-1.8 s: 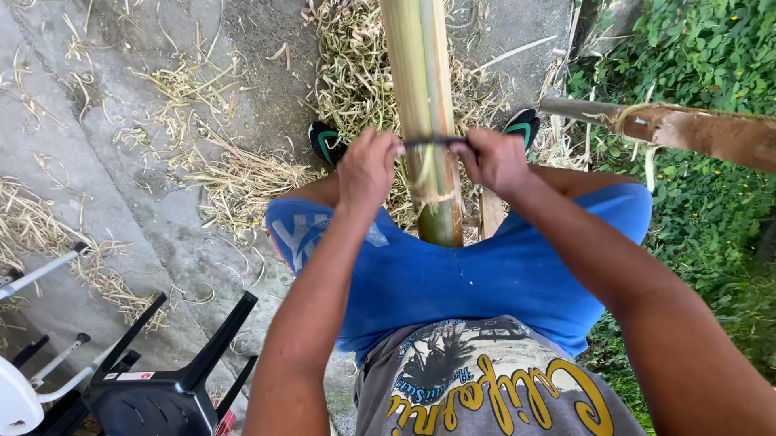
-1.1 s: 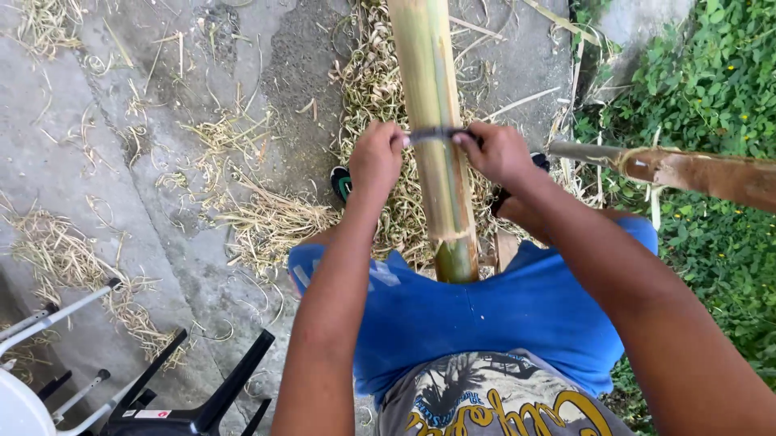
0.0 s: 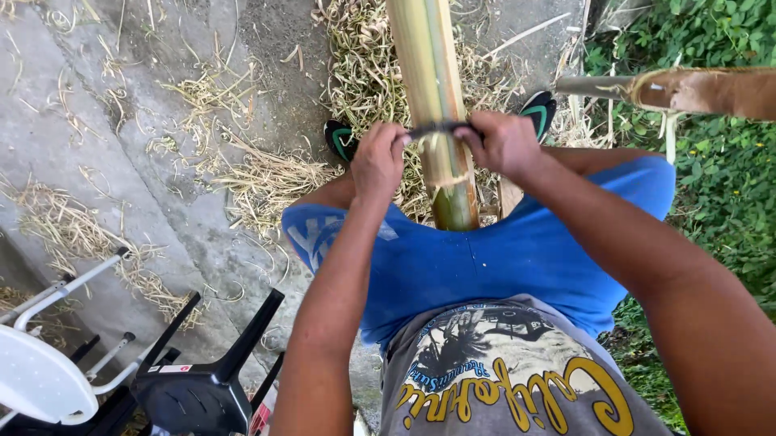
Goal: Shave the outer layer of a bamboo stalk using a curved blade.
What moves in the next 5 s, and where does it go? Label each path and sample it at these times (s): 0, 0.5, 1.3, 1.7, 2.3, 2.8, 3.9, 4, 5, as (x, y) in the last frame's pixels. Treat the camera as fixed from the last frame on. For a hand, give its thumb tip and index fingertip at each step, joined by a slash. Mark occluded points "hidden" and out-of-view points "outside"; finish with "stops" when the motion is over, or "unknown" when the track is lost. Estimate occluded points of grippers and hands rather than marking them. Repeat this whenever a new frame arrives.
curved metal blade: (435, 127) (440, 128) outside outside (443, 196) outside (413, 7) (422, 61) outside
left hand: (404, 137)/(400, 137) (414, 142)/(408, 140) outside (369, 9)/(362, 14) (414, 207)/(412, 205) (379, 12)/(374, 10) (373, 18)/(365, 22) (381, 72)/(376, 79) outside
right hand: (455, 131)/(477, 136) (464, 131)/(477, 130) outside outside/(454, 6) (465, 194)/(468, 191) (439, 4)/(455, 13) (433, 9)/(451, 26) (440, 60)/(456, 72) outside

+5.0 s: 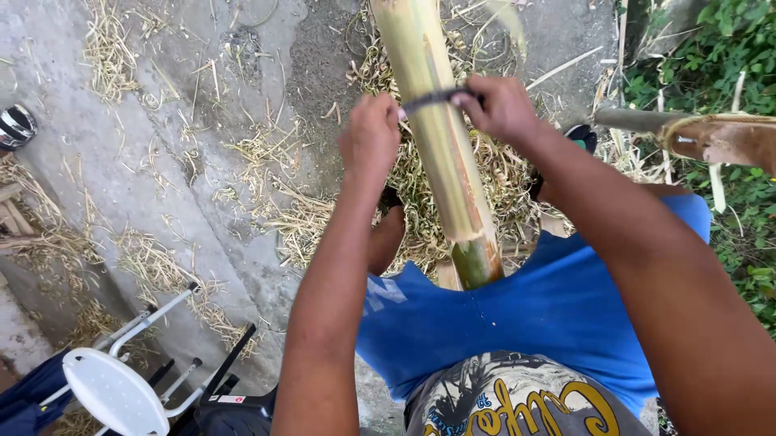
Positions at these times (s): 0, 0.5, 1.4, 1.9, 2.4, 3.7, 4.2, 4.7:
curved metal blade: (432, 98) outside (450, 189) (464, 243) (412, 15) (463, 228) (391, 19) (442, 143)
left hand: (394, 111)/(390, 117) outside (415, 202)/(410, 207) (433, 255)/(431, 255) (371, 25)/(365, 30) (433, 250)/(430, 249) (367, 20)/(356, 16) (409, 159)/(404, 155)
right hand: (452, 98)/(471, 104) outside/(439, 8) (471, 193)/(487, 194) (485, 244)/(491, 239) (431, 17)/(448, 28) (481, 227)/(489, 222) (428, 16)/(436, 25) (460, 145)/(473, 150)

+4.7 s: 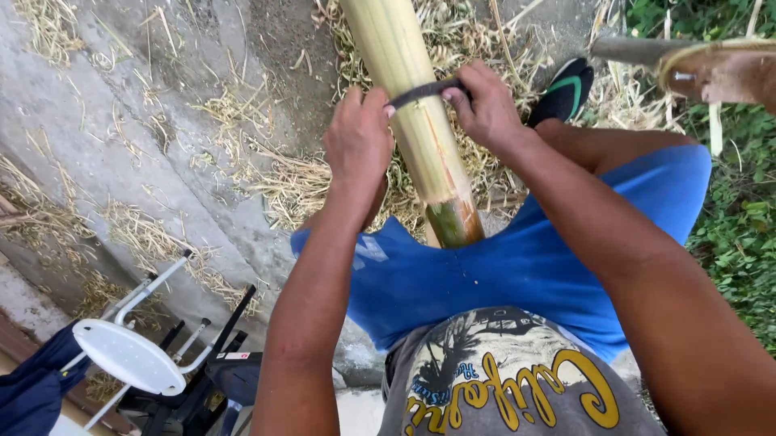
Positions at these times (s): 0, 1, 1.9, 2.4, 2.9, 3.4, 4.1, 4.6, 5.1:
curved metal blade: (423, 91) outside (461, 210) (439, 138) (462, 229) (444, 148) (458, 168) (454, 221) (457, 237)
left hand: (388, 111)/(381, 107) outside (439, 215)/(428, 218) (417, 137)/(403, 137) (441, 238)/(433, 239) (423, 149)/(410, 150) (433, 175)/(422, 175) (427, 230)/(421, 230) (438, 234)/(429, 233)
right hand: (443, 92)/(458, 98) (400, 2)/(414, 3) (474, 213)/(487, 210) (449, 140)/(465, 141) (475, 230)/(485, 227) (453, 152)/(466, 155) (466, 175)/(481, 177) (470, 222)/(481, 218) (474, 241)/(492, 242)

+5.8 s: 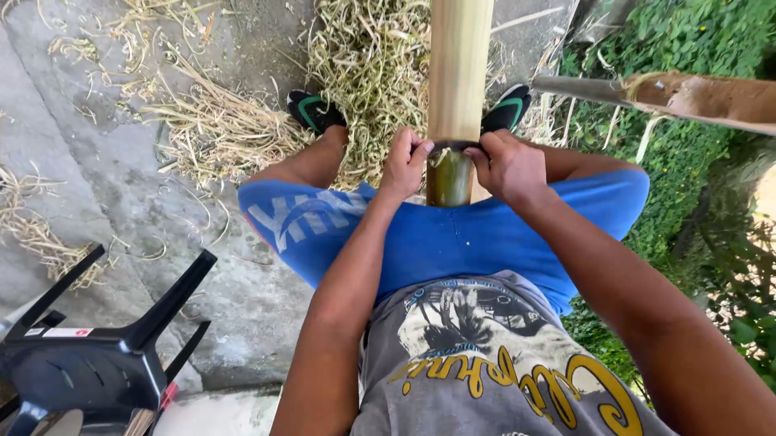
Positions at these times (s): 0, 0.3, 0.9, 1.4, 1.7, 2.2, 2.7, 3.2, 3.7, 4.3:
curved metal blade: (452, 144) (454, 151) (460, 168) (460, 160) (462, 123) (469, 131) (465, 149) (461, 173) (471, 169) (479, 115)
left hand: (429, 142)/(418, 148) (431, 146)/(420, 152) (439, 166)/(428, 168) (442, 156)/(431, 163) (440, 117)/(428, 123) (445, 127)/(437, 129) (440, 147)/(431, 150) (439, 171)/(426, 177) (449, 160)/(440, 162) (455, 110)/(450, 113)
right hand: (468, 147)/(486, 150) (470, 152)/(482, 154) (476, 171)/(492, 175) (478, 167)/(495, 172) (480, 126)/(495, 132) (488, 135)/(498, 137) (487, 153)/(494, 152) (481, 179)/(494, 179) (491, 173)/(497, 170) (496, 122)/(510, 129)

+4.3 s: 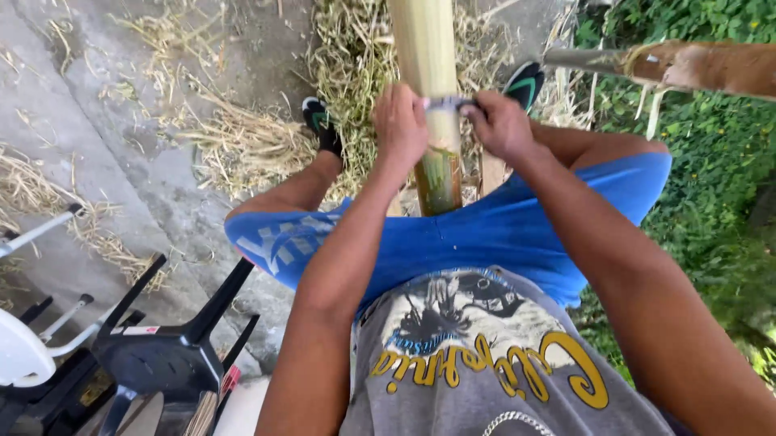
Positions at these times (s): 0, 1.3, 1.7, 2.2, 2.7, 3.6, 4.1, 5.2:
curved metal blade: (445, 103) (443, 129) (424, 103) (422, 102) (415, 104) (433, 140) (429, 143) outside
left hand: (420, 101)/(415, 105) (422, 125)/(409, 132) (403, 103)/(395, 108) (400, 106)/(395, 110) (395, 107)/(394, 110) (405, 144)/(408, 146) (408, 143)/(405, 146) (457, 152)/(412, 128)
right hand: (463, 108)/(479, 113) (458, 138)/(476, 142) (441, 110)/(460, 113) (436, 109)/(456, 112) (427, 109)/(447, 108) (449, 142)/(457, 139) (446, 144)/(462, 145) (496, 27)/(492, 57)

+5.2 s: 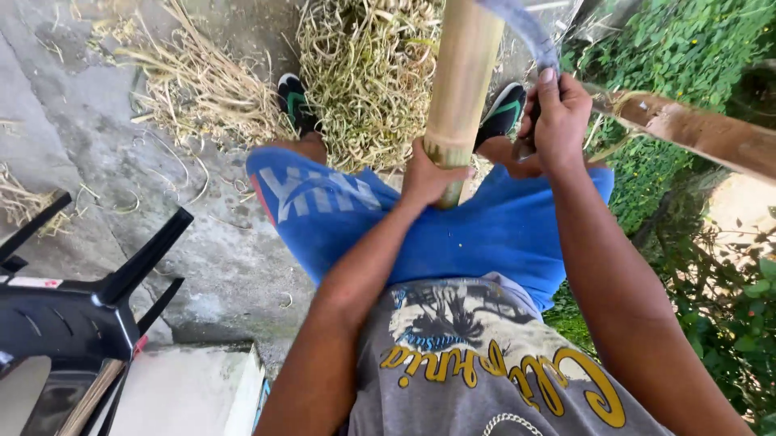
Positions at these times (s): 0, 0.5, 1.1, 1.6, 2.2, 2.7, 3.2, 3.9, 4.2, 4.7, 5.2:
curved metal blade: (530, 33) (460, 115) (451, 152) (450, 177) (454, 149) (456, 152) (451, 199) (457, 141) (453, 166) (459, 128) (460, 134)
thick bamboo stalk: (460, 97) (461, 115) stops
left hand: (471, 172)/(427, 140) (435, 130)/(420, 107) (430, 146)/(420, 147) (431, 176)/(422, 175) (429, 144)/(423, 148) (427, 148)/(425, 154) (426, 198)/(423, 197) (429, 138)/(427, 140) (427, 161)/(423, 168) (432, 122)/(429, 128) (434, 135)/(433, 137)
right hand: (548, 70)/(535, 95) (489, 132)/(496, 144) (467, 159)/(483, 168) (472, 180)/(487, 185) (477, 154)/(487, 158) (476, 156)/(492, 161) (469, 200)/(483, 203) (481, 147)/(491, 154) (470, 172)/(484, 183) (474, 135)/(488, 143) (474, 142)/(484, 145)

